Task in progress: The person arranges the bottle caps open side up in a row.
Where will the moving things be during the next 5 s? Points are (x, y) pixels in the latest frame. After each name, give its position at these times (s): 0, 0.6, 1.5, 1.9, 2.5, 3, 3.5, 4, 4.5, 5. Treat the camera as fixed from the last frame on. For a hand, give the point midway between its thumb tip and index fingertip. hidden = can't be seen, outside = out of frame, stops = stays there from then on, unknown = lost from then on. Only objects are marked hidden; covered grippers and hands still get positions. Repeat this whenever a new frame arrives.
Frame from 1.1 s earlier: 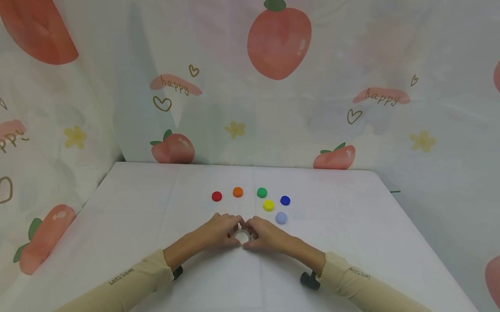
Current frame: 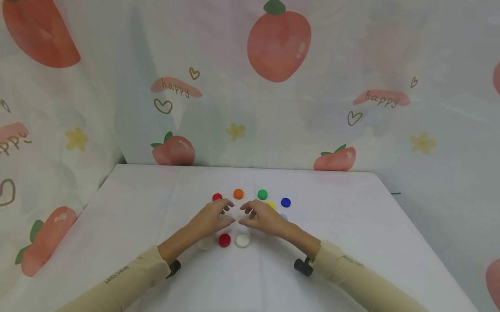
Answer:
left hand: (243, 214) (227, 204) (222, 199) (222, 198) (223, 197) (223, 198) stops
right hand: (249, 215) (243, 204) (231, 198) stops

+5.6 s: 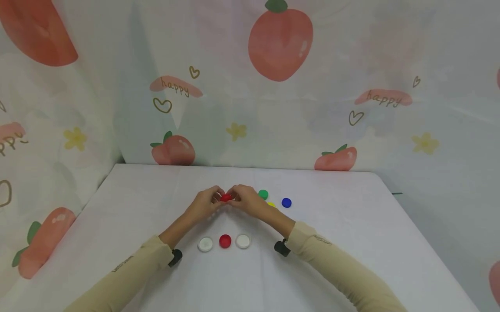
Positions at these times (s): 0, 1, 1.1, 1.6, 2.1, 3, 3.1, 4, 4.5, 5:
red bottle cap: (227, 198) (240, 202) (240, 202) (247, 209) (254, 218) (260, 233) (259, 235) stops
left hand: (234, 200) (248, 203) (249, 203) (254, 211) (260, 220) (269, 233) (269, 235) (268, 235) (263, 220) (246, 202)
right hand: (237, 199) (250, 203) (251, 204) (257, 212) (264, 220) (270, 235) (270, 237) (269, 238) (268, 227) (266, 204)

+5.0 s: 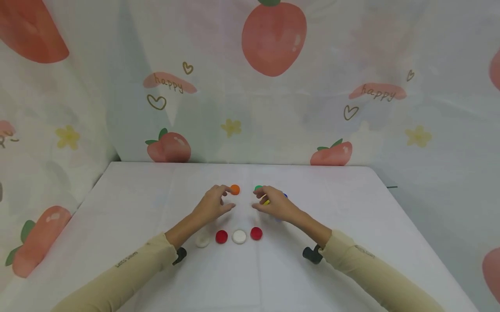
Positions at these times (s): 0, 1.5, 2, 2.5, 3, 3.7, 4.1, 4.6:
orange bottle cap: (234, 190) (234, 190) (234, 189) (234, 190) (235, 190) (239, 194) (242, 196) (251, 202)
left hand: (242, 198) (239, 190) (241, 190) (240, 191) (240, 190) (245, 194) (250, 198) (256, 201)
right hand: (262, 200) (246, 190) (246, 190) (244, 192) (246, 192) (248, 196) (253, 198) (261, 203)

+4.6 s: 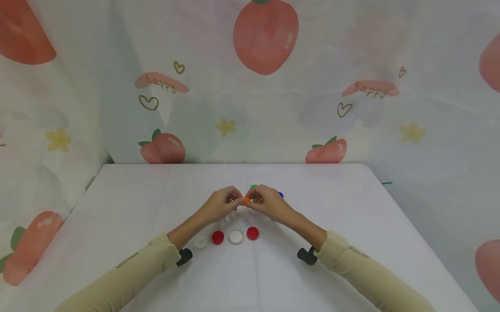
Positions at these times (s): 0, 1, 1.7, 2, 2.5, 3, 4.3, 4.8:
orange bottle cap: (245, 201) (261, 206) (267, 219) (268, 223) (269, 229) (269, 232) stops
left hand: (252, 200) (268, 208) (274, 221) (276, 225) (277, 230) (277, 233) (276, 216) (277, 209)
right hand: (256, 202) (271, 209) (278, 222) (280, 225) (280, 231) (280, 234) (288, 218) (291, 212)

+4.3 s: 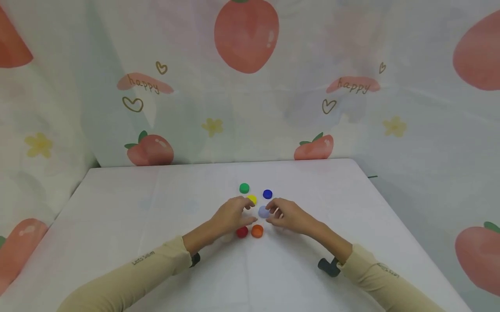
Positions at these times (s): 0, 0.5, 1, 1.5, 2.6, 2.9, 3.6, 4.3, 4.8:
light blue bottle cap: (264, 211) (264, 211) (264, 211) (265, 211) (266, 206) (267, 205) (270, 204) (271, 212) (274, 215)
left hand: (264, 213) (265, 207) (268, 211) (270, 211) (273, 208) (274, 204) (278, 205) (281, 213) (282, 215)
right hand: (276, 215) (279, 209) (277, 210) (276, 211) (276, 209) (277, 208) (281, 206) (282, 210) (284, 216)

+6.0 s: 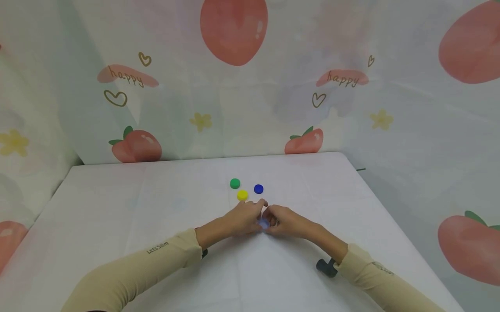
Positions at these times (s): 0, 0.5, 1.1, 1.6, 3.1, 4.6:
left hand: (274, 217) (267, 211) (248, 199) (247, 196) (249, 195) (257, 195)
right hand: (273, 224) (273, 219) (271, 198) (260, 195) (253, 196) (258, 195)

